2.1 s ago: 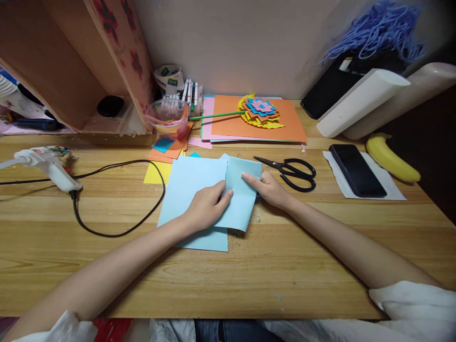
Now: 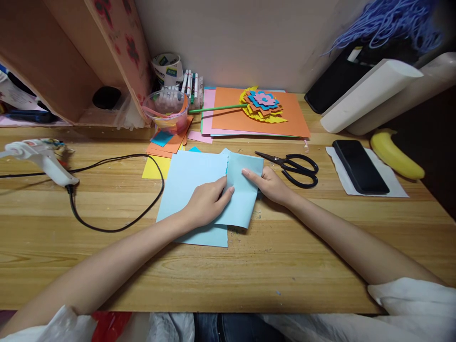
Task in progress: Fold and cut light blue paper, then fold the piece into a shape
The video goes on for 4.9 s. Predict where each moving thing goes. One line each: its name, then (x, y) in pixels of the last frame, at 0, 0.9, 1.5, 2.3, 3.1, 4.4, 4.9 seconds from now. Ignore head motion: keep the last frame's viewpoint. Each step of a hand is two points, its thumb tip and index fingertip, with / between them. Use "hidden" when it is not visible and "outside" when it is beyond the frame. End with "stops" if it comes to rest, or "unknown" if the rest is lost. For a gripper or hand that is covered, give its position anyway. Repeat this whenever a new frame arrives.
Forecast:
left hand: (233, 189)/(226, 196) (234, 190)/(227, 197) (231, 184)/(224, 193) (229, 181)/(223, 191) (230, 183)/(220, 192) stops
right hand: (243, 172)/(247, 184) (243, 173)/(243, 182) (244, 172)/(239, 176) (242, 171)/(253, 189) (244, 171)/(252, 188) (244, 172)/(238, 176) (244, 172)/(237, 175)

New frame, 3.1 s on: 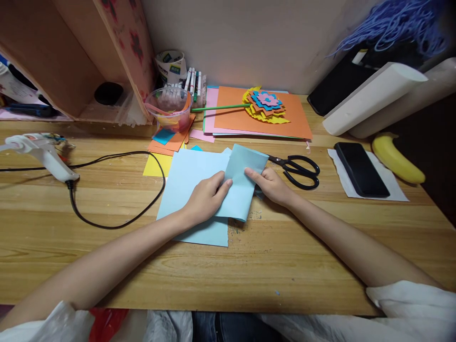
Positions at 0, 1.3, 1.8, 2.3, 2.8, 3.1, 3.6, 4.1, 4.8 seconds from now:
right hand: (246, 171)/(254, 188) (246, 172)/(240, 176) stops

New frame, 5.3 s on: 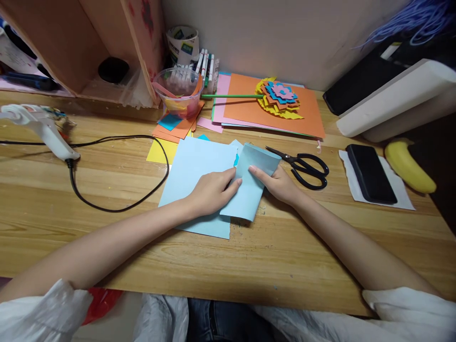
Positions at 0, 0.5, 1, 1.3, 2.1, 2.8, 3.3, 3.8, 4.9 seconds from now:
folded light blue paper: (250, 182) (250, 181) (250, 181) (247, 175) (244, 167) (244, 163) stops
left hand: (241, 181)/(233, 189) (241, 178)/(230, 188) (240, 177)/(227, 187) (238, 172)/(227, 182) (241, 171)/(236, 177) (235, 167)/(234, 175) (237, 170)/(233, 176) (235, 168)/(229, 176) (234, 166)/(229, 174)
right hand: (250, 168)/(246, 170) (250, 168)/(246, 168) (251, 168)/(245, 167) (246, 174)/(245, 180) (251, 166)/(256, 179) (248, 175)/(256, 189) (249, 172)/(255, 192) (245, 176)/(250, 191) (243, 180)/(250, 190)

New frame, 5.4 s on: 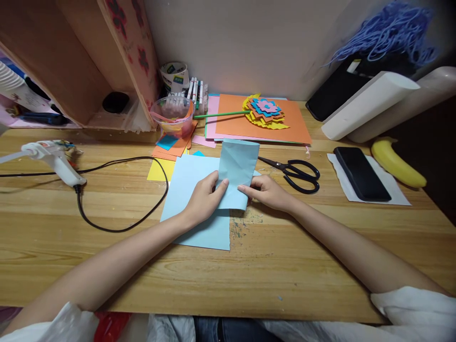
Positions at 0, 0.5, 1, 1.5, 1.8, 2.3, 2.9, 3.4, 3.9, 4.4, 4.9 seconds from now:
right hand: (238, 189)/(247, 200) (239, 190)/(248, 200) (239, 189)/(242, 198) (239, 189)/(239, 195) (239, 189)/(238, 195) (239, 189)/(239, 196) (239, 189)/(240, 195) (240, 190)/(240, 194) (240, 191)/(237, 193) stops

